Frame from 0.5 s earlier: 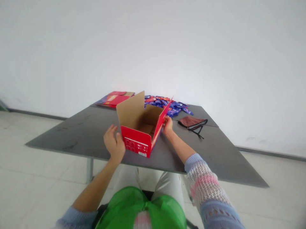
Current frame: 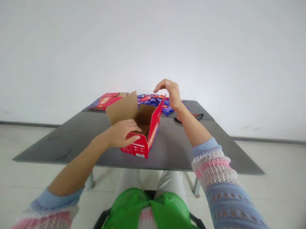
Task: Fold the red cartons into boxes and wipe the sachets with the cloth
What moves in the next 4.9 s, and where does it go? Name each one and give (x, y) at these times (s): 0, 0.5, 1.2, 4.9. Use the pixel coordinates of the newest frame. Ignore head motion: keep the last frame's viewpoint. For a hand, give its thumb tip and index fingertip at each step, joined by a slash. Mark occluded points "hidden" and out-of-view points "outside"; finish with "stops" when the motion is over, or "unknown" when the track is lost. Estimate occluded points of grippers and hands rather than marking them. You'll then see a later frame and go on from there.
red carton: (140, 130) (144, 131) (143, 129) (81, 115)
right hand: (166, 81)/(156, 92) (171, 98)/(169, 106) (175, 148)/(164, 137) (144, 134)/(143, 133)

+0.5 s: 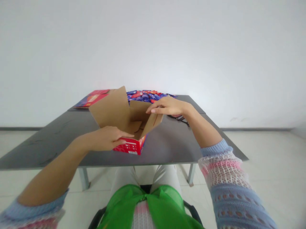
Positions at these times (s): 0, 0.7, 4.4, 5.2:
red carton: (134, 127) (134, 125) (65, 115) (72, 109)
left hand: (126, 137)/(127, 135) (129, 146)/(132, 138) (85, 119)/(78, 118) (97, 107)/(92, 109)
right hand: (160, 92)/(159, 101) (165, 142)/(155, 133) (136, 131)/(135, 130) (136, 131)/(135, 129)

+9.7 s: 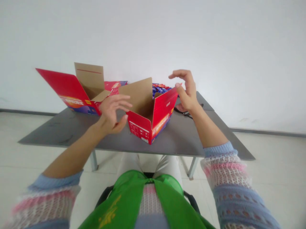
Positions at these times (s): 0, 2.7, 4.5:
red carton: (151, 116) (153, 119) (112, 124)
left hand: (125, 118)/(125, 100) (159, 139)/(164, 128) (92, 160)/(92, 158)
right hand: (178, 86)/(173, 78) (152, 110)/(159, 112) (145, 120)/(136, 119)

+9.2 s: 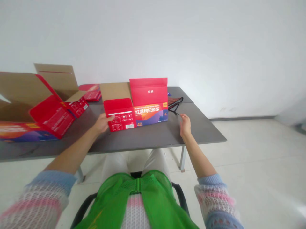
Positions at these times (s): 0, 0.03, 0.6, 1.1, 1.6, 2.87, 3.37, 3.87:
red carton: (136, 108) (136, 109) (137, 106) (140, 107) (143, 108) (104, 110) (78, 114) (64, 113)
left hand: (117, 116)/(116, 113) (116, 116)/(116, 113) (108, 107)/(113, 108) unknown
right hand: (183, 118)/(183, 116) (184, 116)/(183, 114) (173, 103)/(166, 103) unknown

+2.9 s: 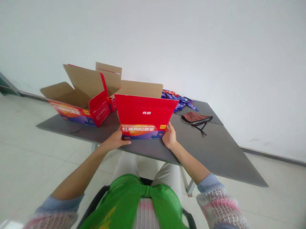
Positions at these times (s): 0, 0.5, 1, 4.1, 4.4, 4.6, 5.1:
red carton: (142, 114) (123, 113) (112, 109) (117, 109) stops
red carton: hidden hidden hidden hidden (188, 107) (196, 117) (187, 125)
left hand: (133, 141)/(132, 126) (114, 134)/(112, 130) (105, 133)/(100, 133) (105, 133)/(100, 132) unknown
right hand: (168, 121)/(160, 121) (158, 124)/(154, 118) (148, 123)/(144, 116) unknown

